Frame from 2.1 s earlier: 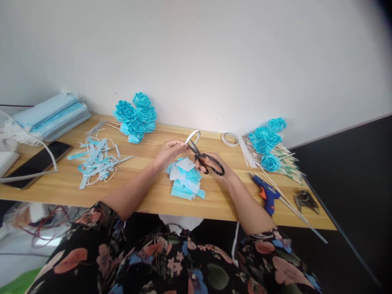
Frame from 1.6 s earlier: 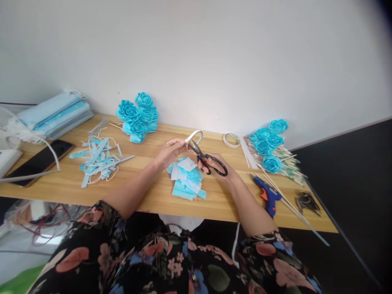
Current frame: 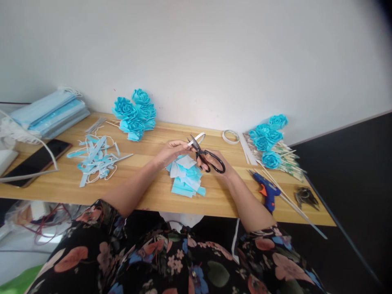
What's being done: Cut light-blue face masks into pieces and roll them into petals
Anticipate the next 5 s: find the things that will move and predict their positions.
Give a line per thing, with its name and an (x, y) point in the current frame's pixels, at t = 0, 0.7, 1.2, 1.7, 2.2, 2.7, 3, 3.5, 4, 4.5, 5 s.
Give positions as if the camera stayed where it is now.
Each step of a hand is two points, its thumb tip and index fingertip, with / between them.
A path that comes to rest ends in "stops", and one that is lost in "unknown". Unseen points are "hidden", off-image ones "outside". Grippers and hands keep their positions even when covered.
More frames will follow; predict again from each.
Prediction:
thin white tape roll: (197, 140) (197, 138) (188, 134) (192, 136) (194, 138) (194, 137) (194, 140) (191, 136) (195, 140) (188, 135) (194, 140)
left hand: (189, 146)/(190, 148) (190, 148)/(191, 146) (184, 139)/(185, 139) (187, 142)/(189, 145) (188, 146)/(190, 147) (188, 146)/(190, 146) (188, 144)/(189, 145) (185, 140)/(184, 147) (188, 145)/(189, 149) (182, 139)/(182, 145) (189, 145)/(190, 151)
right hand: (206, 155)/(195, 157) (204, 157)/(193, 154) (214, 165)/(191, 159) (207, 159)/(193, 158) (205, 158)/(192, 158) (205, 157)/(192, 157) (202, 161)/(191, 161) (211, 161)/(194, 160) stops

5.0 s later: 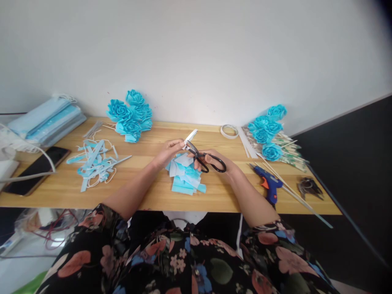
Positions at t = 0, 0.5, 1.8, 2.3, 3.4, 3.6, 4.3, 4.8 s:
thin white tape roll: (190, 137) (197, 142) (198, 141) (198, 141) (200, 140) (199, 140) (199, 140) (188, 134)
left hand: (185, 143)/(187, 149) (189, 150)/(190, 156) (191, 150)/(191, 154) (192, 151)/(191, 155) (191, 154)/(193, 153) (191, 153)/(193, 153) (191, 151)/(193, 152) (184, 141)/(185, 145)

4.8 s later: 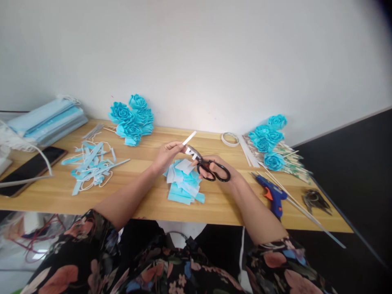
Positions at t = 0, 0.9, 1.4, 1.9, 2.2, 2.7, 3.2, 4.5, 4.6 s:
right hand: (211, 166)/(191, 167) (210, 161)/(192, 166) (206, 162)/(191, 167) (204, 161)/(190, 165) (207, 160)/(191, 162) (209, 167)/(188, 168) (209, 158)/(191, 160) (204, 160)/(189, 164) (204, 160)/(189, 164)

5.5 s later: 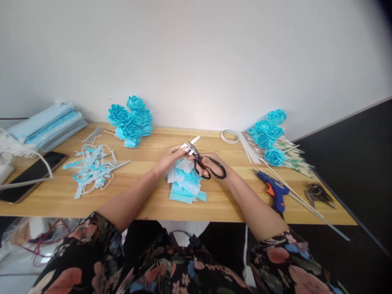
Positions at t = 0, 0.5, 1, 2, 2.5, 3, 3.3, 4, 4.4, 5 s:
thin white tape roll: (194, 142) (193, 140) (193, 140) (185, 139) (187, 141) stops
left hand: (188, 148)/(192, 152) (188, 148)/(191, 153) (187, 149)/(191, 151) (180, 141)/(178, 153) (182, 144)/(189, 153) (182, 144)/(188, 145) (185, 145)/(189, 145) (185, 147)/(188, 153) stops
right hand: (203, 159)/(188, 160) (204, 156)/(189, 161) (204, 158)/(189, 161) (213, 164)/(190, 165) (210, 161)/(190, 167) (210, 163)/(190, 166) (210, 162)/(190, 165) (207, 159)/(190, 164) stops

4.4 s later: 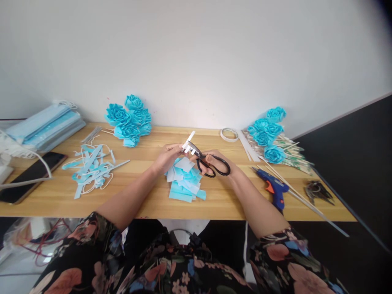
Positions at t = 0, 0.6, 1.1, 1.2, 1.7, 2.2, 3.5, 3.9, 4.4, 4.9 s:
black-handled scissors: (205, 159) (204, 160) (206, 162) (204, 168) (286, 146) (253, 194) (220, 178) (227, 182) stops
thin white tape roll: (189, 139) (189, 139) (188, 138) (189, 141) (214, 142) hidden (228, 157) stops
left hand: (184, 146)/(187, 152) (184, 147)/(187, 152) (184, 147)/(187, 149) (185, 147)/(186, 150) (222, 156)/(222, 155) (202, 148)/(201, 144) (181, 173)/(184, 165) (181, 172)/(183, 165) (180, 168)/(183, 165) (179, 168)/(183, 166)
right hand: (206, 156)/(190, 161) (205, 158)/(191, 163) (204, 162)/(191, 166) (202, 165)/(190, 167) (281, 138)/(264, 127) (248, 183)/(244, 186) (218, 173)/(210, 164) (227, 193)/(228, 178) (232, 190)/(230, 178) (232, 190)/(229, 182)

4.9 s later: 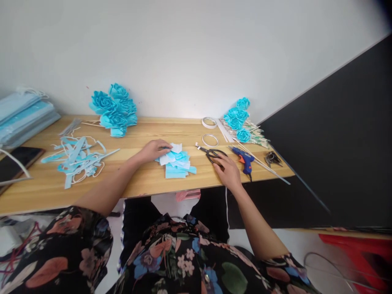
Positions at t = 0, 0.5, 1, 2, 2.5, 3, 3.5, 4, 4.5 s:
whitish square mask piece: (176, 148) (176, 148) (176, 148) (176, 148) (176, 148) (176, 148) (175, 149) (172, 138) (167, 130)
left hand: (170, 151)/(173, 150) (170, 151)/(172, 150) (169, 151)/(172, 149) (168, 151)/(172, 150) (169, 151)/(172, 150) (169, 153)/(172, 150) (171, 151)/(173, 150) (162, 133)/(163, 125) (170, 126)/(170, 127)
right hand: (215, 164)/(212, 160) (215, 164)/(212, 160) (214, 165)/(212, 160) (214, 164)/(212, 160) (215, 164)/(212, 160) (215, 164)/(212, 160) (187, 148)/(185, 143) (178, 134)/(172, 121) (179, 124)/(176, 113)

